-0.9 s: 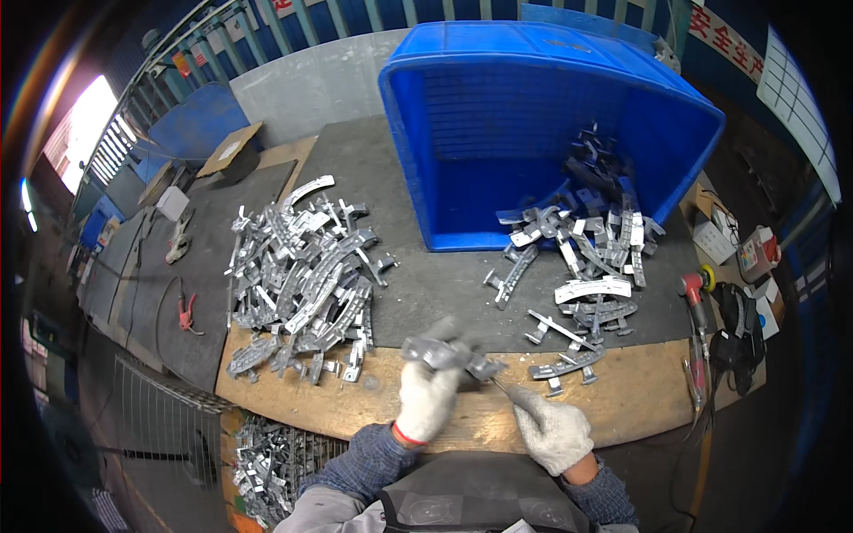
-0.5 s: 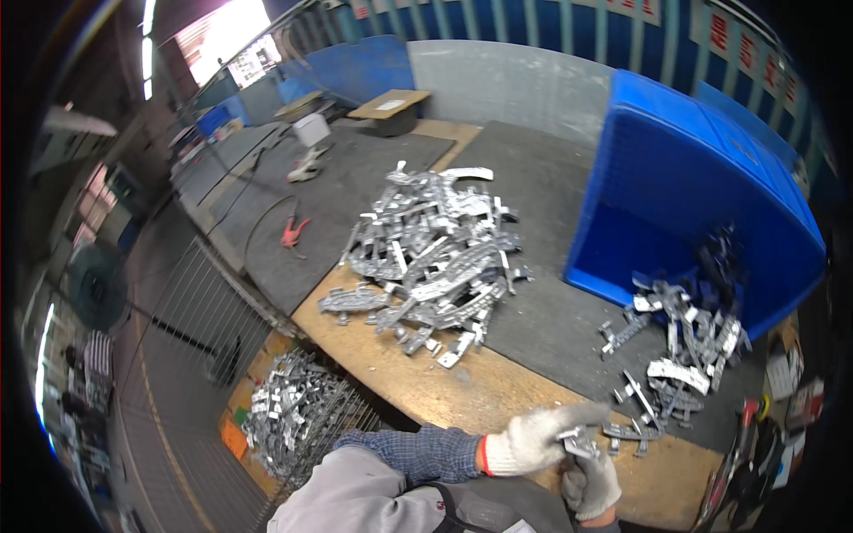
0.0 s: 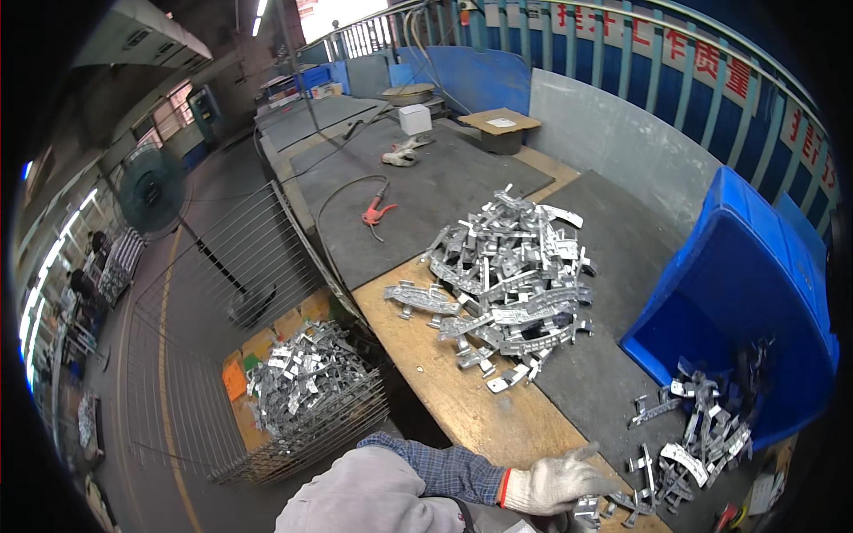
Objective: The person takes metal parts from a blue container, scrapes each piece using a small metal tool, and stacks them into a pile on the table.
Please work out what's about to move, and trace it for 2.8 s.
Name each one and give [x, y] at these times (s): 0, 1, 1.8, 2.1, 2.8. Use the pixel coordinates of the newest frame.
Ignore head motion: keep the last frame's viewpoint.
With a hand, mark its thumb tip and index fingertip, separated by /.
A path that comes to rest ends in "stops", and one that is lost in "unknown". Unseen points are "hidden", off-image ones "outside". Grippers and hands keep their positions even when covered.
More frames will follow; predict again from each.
curved metal bracket: [648, 473] [648, 473] [643, 478] [615, 447] [595, 479]
small metal scraping tool: hidden [562, 486] [602, 510] [616, 495] [611, 475]
left hand: [583, 494]/[614, 472] [489, 304]/[466, 272] [636, 468]/[668, 463] [616, 450]/[629, 441] [588, 471]/[626, 458]
right hand: [559, 512]/[561, 503] [561, 504]/[564, 498] [586, 527]/[595, 520] [600, 516]/[615, 503] [601, 504]/[619, 483]

